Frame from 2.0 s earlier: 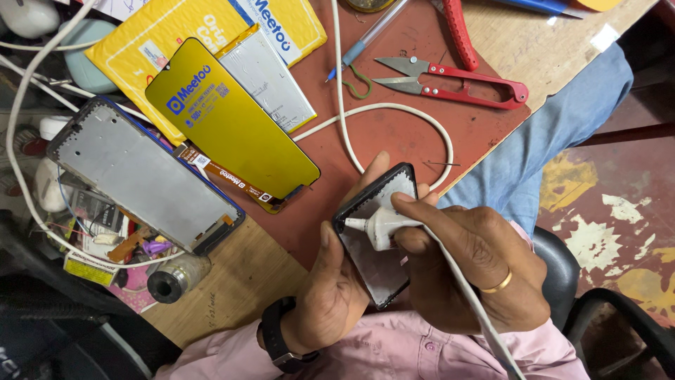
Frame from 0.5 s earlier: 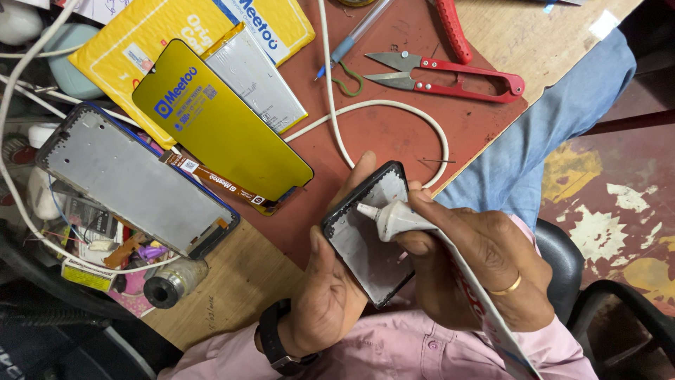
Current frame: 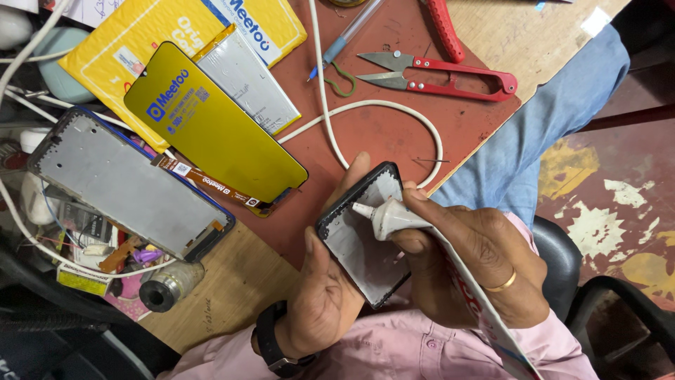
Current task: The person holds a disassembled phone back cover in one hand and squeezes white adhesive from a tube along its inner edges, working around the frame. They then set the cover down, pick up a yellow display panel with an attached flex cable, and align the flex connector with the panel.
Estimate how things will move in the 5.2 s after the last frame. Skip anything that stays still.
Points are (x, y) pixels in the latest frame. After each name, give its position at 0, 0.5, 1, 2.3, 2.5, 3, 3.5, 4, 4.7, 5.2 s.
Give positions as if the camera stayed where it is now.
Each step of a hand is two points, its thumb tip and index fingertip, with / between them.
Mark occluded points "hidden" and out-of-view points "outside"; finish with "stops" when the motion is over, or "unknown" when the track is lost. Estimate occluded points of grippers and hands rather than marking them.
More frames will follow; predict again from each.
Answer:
white T-7000 adhesive tube: (464, 277) (466, 275) (465, 278) (461, 297) (461, 299) (470, 290) (468, 289) (468, 289) stops
left hand: (304, 231)/(361, 166) (302, 232)/(358, 167) (302, 236)/(357, 171) (298, 243)/(357, 172) stops
right hand: (398, 214)/(420, 188) (397, 218)/(421, 188) (395, 220)/(421, 193) (401, 231)/(419, 218) (399, 234)/(419, 223) (411, 224)/(424, 203) (408, 222)/(425, 201) (411, 220)/(426, 200) (403, 220)/(428, 195) (403, 221)/(432, 197)

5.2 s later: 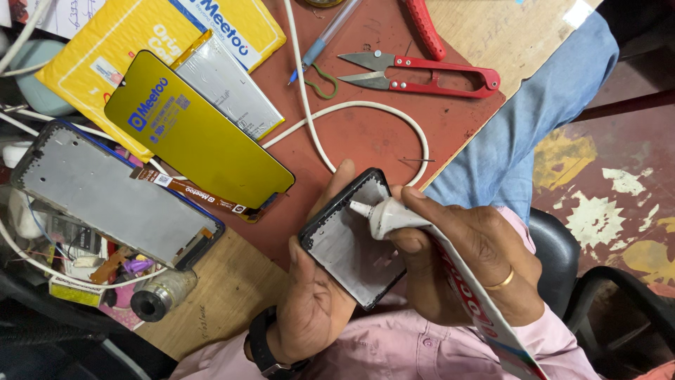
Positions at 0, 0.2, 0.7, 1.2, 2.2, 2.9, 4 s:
black phone frame with silver inner plate: (353, 240) (352, 240) (352, 241) (359, 231) (268, 199) (286, 76) (341, 22)
white T-7000 adhesive tube: (462, 274) (462, 274) (458, 286) (424, 330) outside outside outside
left hand: (287, 243)/(345, 172) (286, 241)/(343, 174) (282, 239)/(345, 172) (285, 240)/(348, 167) (141, 184)/(254, 120) (210, 8)/outside outside
right hand: (392, 213)/(420, 187) (402, 219)/(421, 196) (412, 225)/(425, 211) (356, 308)/(386, 270) outside outside outside

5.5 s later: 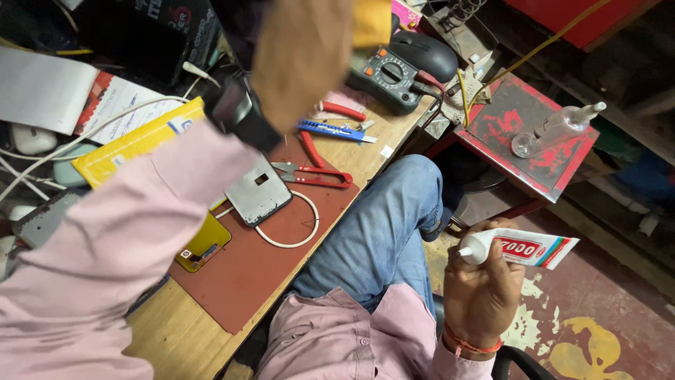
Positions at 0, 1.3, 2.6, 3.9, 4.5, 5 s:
white T-7000 adhesive tube: (517, 248) (395, 237) (396, 256) (396, 258) (395, 291) (410, 301)
small white tube cap: hidden (298, 261) (303, 281) (310, 281) (321, 293) (346, 297)
right hand: (501, 246)/(499, 225) (385, 235)/(354, 218) (378, 262)/(355, 246) (384, 259)/(362, 241) (371, 283)/(366, 258) (371, 286)/(373, 274)

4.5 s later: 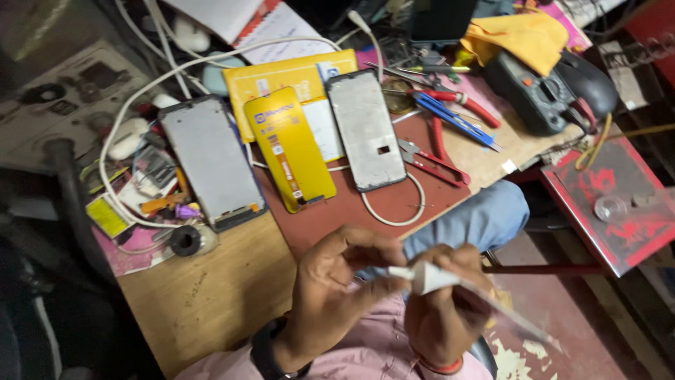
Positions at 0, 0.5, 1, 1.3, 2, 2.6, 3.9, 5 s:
white T-7000 adhesive tube: (480, 298) (485, 313) (545, 90) (497, 75) (486, 117) stops
small white tube cap: (400, 272) (408, 286) (502, 159) (505, 154) (511, 138) stops
yellow display panel with flex cable: (290, 150) (290, 150) (290, 150) (290, 150) (294, 158) (373, 183) (298, 242) (303, 257)
blue utility knife: (456, 121) (456, 121) (456, 121) (456, 121) (456, 121) (456, 121) (498, 205) (502, 302)
left hand: (402, 281)/(397, 245) (394, 286)/(401, 271) (345, 255)/(342, 239) (271, 204)/(260, 180) (286, 210)/(263, 179) (319, 237)/(315, 191) (345, 260)/(355, 237) (345, 259)/(359, 229)
right hand: (445, 282)/(445, 256) (435, 284)/(441, 274) (529, 121)/(572, 82) (457, 143)/(467, 110) (327, 194)/(333, 161) (374, 201)/(380, 185) (514, 240)/(503, 226) (439, 295)/(427, 301)

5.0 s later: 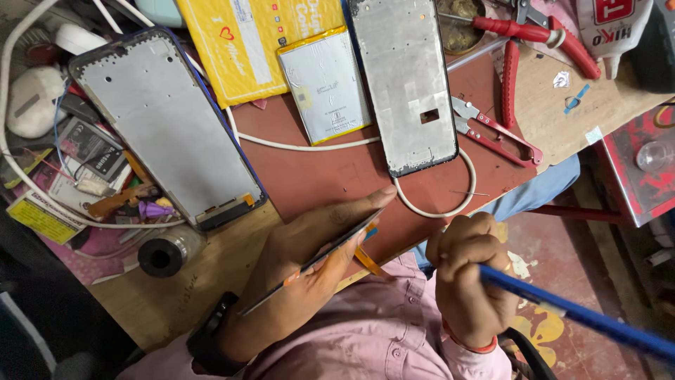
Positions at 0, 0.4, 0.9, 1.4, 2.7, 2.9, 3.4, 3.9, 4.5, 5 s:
yellow display panel with flex cable: (313, 262) (312, 269) (316, 278) (318, 281) (312, 276) (312, 274) (313, 272) (312, 268) (303, 247) (275, 191)
blue utility knife: (570, 309) (502, 317) (456, 298) (463, 298) (455, 299) (454, 302) (452, 304) (449, 313) (654, 238) (588, 44)
left hand: (360, 231)/(379, 195) (363, 239)/(381, 197) (369, 253)/(388, 201) (370, 255)/(387, 199) (366, 252)/(385, 198) (367, 247)/(384, 197) (369, 240)/(384, 198) (357, 236)/(381, 194) (359, 230)/(372, 209) (342, 217)/(365, 193)
right hand: (473, 275)/(454, 273) (427, 265)/(425, 245) (400, 261)/(414, 247) (402, 262)/(417, 249) (389, 265)/(402, 251) (383, 262)/(399, 250) (378, 257)/(397, 246) (371, 260)/(386, 250) (570, 194)/(600, 191) (546, 115)/(589, 93)

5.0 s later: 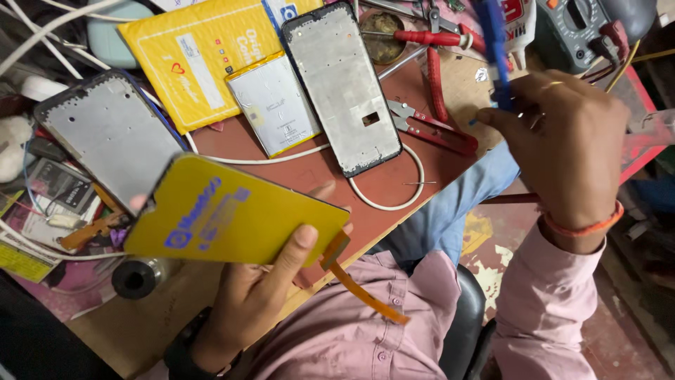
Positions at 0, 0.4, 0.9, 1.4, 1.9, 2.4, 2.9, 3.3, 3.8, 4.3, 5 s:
yellow display panel with flex cable: (238, 214) (236, 203) (244, 220) (251, 219) (249, 225) (249, 232) (253, 232) (256, 234) (267, 230) (266, 226) (265, 219)
blue utility knife: (494, 51) (455, 57) (455, 79) stops
left hand: (307, 231)/(328, 206) (294, 226)/(317, 198) (291, 241)/(303, 214) (298, 241)/(310, 219) (301, 247)/(315, 224) (301, 250)/(315, 227) (303, 253)/(317, 230) (307, 257)/(319, 231) (318, 255)/(335, 231) (315, 248)/(332, 227) (310, 239)/(319, 219)
right hand: (482, 114)/(512, 91) (472, 111)/(494, 95) (351, 281)/(350, 257) (354, 272)/(358, 257) (356, 267)/(359, 253) (353, 271)/(357, 259) (355, 270)/(364, 262) (350, 272)/(364, 260) (354, 274)/(368, 260) (357, 264)/(366, 254) (338, 288)/(356, 255)

